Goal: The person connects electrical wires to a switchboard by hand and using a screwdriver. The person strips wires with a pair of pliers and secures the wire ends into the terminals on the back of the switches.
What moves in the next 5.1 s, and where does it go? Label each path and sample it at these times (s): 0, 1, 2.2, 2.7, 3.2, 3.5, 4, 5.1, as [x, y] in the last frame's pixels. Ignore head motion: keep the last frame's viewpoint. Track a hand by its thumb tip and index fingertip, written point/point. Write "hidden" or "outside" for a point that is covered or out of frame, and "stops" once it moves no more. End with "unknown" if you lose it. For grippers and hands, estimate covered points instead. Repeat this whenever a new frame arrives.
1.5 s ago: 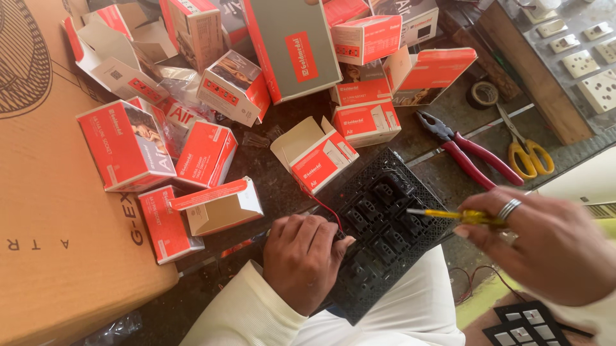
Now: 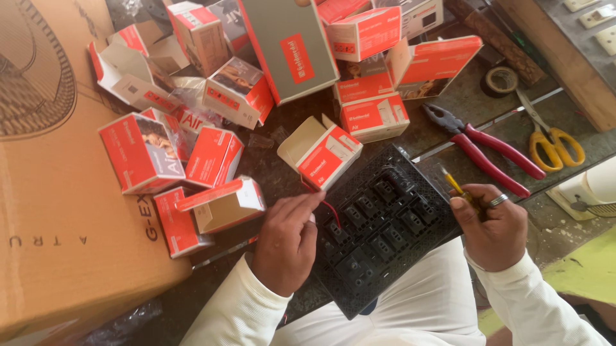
yellow tester screwdriver: [462, 193] [454, 181] [463, 200] stops
short red wire: [330, 207] [330, 207] [330, 207] [330, 207] [320, 219] hidden hidden hidden
short red wire: hidden [223, 314] [358, 328] [352, 203] [320, 204] hidden hidden hidden
left hand: [308, 217]/[322, 193] [286, 336]/[265, 331] [358, 340]/[346, 339] [294, 226]/[286, 214] [305, 224]/[307, 212] [305, 241]/[310, 226] [293, 244]/[307, 224] [296, 268]/[296, 256]
right hand: [456, 198]/[463, 191] [459, 190]/[473, 182] [367, 345]/[365, 334] [375, 219]/[366, 210] [344, 220]/[339, 211] [324, 238]/[316, 227] [323, 240]/[314, 232] [312, 248]/[297, 243]

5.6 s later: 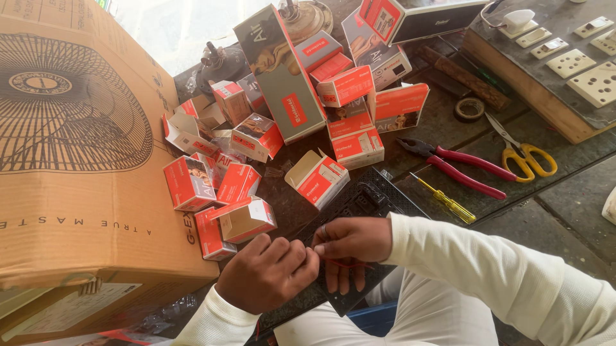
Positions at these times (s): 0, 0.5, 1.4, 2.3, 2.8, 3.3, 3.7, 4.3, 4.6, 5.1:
short red wire: [339, 263] [330, 260] [316, 255] stops
left hand: [305, 261]/[308, 252] [303, 261]/[306, 249] [307, 263]/[313, 268] [311, 266]/[307, 272] [315, 258]/[308, 268] [312, 259]/[312, 260] [312, 260]/[311, 260] [309, 261]/[312, 262] [308, 260]/[312, 260] [311, 262]/[310, 249]

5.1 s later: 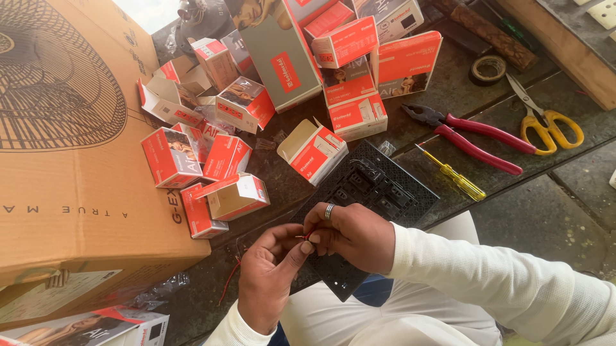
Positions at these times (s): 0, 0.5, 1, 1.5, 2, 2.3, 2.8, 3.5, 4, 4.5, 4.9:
short red wire: [310, 233] [311, 231] [316, 236] [315, 240] [313, 248] [312, 244] [310, 237] [314, 230] [315, 229] hidden hidden
short red wire: [308, 235] [315, 226] [317, 230] [325, 221] [325, 223] [325, 222] [323, 222] [321, 224] [318, 227] [316, 233] [314, 238]
left hand: [305, 245]/[304, 230] [302, 244]/[308, 234] [306, 245]/[313, 238] [296, 239]/[309, 240] [300, 243]/[307, 242] [299, 242]/[308, 243] [301, 243]/[309, 237] [303, 238]/[308, 231] [304, 239]/[307, 227] [305, 240]/[308, 233] [311, 244]/[311, 236]
right hand: [314, 236]/[312, 232] [318, 240]/[308, 219] [318, 247]/[313, 226] [321, 244]/[316, 229] [319, 249]/[316, 236] [320, 241]/[321, 233] [319, 244]/[314, 233] [317, 237]/[316, 220] [316, 233]/[317, 225] [315, 234]/[316, 229] [319, 238]/[320, 242]

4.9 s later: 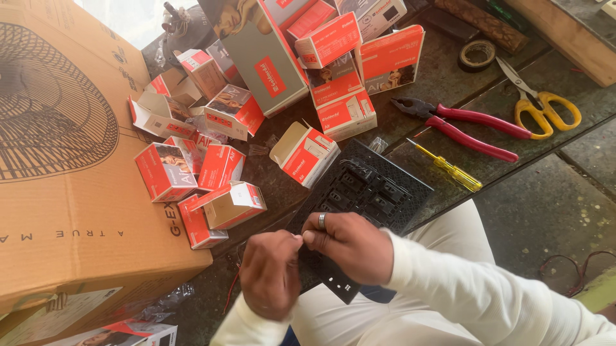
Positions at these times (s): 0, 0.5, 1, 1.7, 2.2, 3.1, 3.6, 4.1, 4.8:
short red wire: [303, 237] [301, 244] hidden hidden hidden hidden [304, 260] stops
left hand: [298, 243]/[297, 236] [282, 238]/[294, 239] [297, 248]/[300, 250] [292, 250]/[305, 267] [298, 277]/[294, 265] [304, 262]/[307, 269] [283, 256]/[302, 263] [293, 258]/[305, 273] [304, 271]/[306, 261]
right hand: [307, 236]/[310, 240] [306, 242]/[308, 246] [306, 243]/[307, 244] [309, 247]/[309, 251] [311, 255]/[313, 255] stops

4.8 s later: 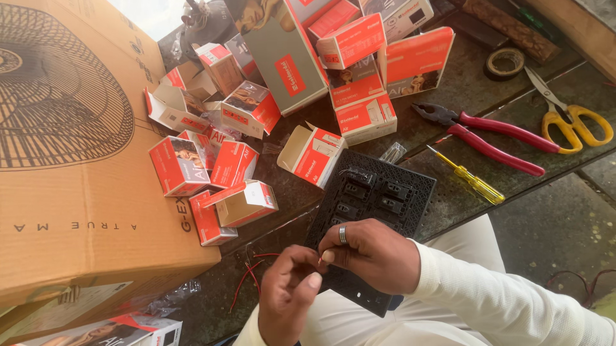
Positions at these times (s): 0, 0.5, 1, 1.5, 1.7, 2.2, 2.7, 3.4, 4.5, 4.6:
red-handled pliers: [478, 135] [478, 135] [478, 135] [478, 135] [478, 135] [478, 135] [478, 135] [478, 135] [469, 117] [476, 115]
short red wire: [321, 259] [321, 259] hidden hidden hidden hidden hidden [322, 252] [375, 225] [374, 227]
left hand: [314, 274]/[317, 263] [319, 266]/[310, 259] [312, 264]/[313, 254] [316, 261]/[313, 252] [313, 258]/[313, 252] [311, 257]/[310, 253] [313, 256]/[312, 250] [313, 256]/[307, 247] [361, 217]/[359, 213] [362, 216]/[361, 214]
right hand: [326, 258]/[326, 258] [326, 255]/[327, 255] [325, 253]/[326, 255] [324, 253]/[326, 254] [323, 253]/[325, 255] [323, 255]/[325, 256] [325, 253]/[327, 256] [333, 262]/[332, 249] [478, 140]/[499, 126] [480, 130]/[508, 127]

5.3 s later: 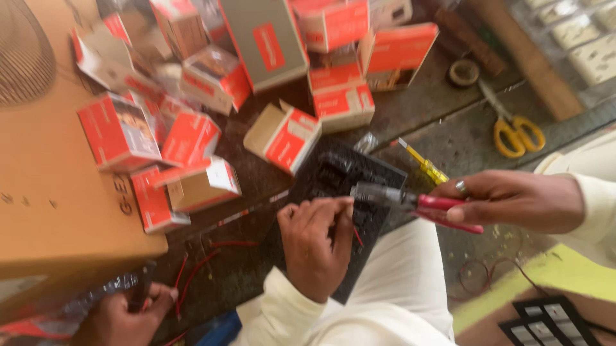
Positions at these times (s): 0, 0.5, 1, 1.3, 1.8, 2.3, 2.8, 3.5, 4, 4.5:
red-handled pliers: [425, 203] [441, 210] [435, 199] [430, 197] [426, 200] [423, 203] [425, 203] [483, 133] [448, 133] [419, 151]
right hand: [457, 215]/[439, 207] [477, 227]/[465, 222] [468, 213]/[481, 205] [462, 210]/[502, 206] [452, 214]/[504, 212] [448, 218]/[478, 217] [451, 220]/[473, 214] [492, 157]/[515, 150] [426, 164]/[437, 144] [384, 207]/[382, 193]

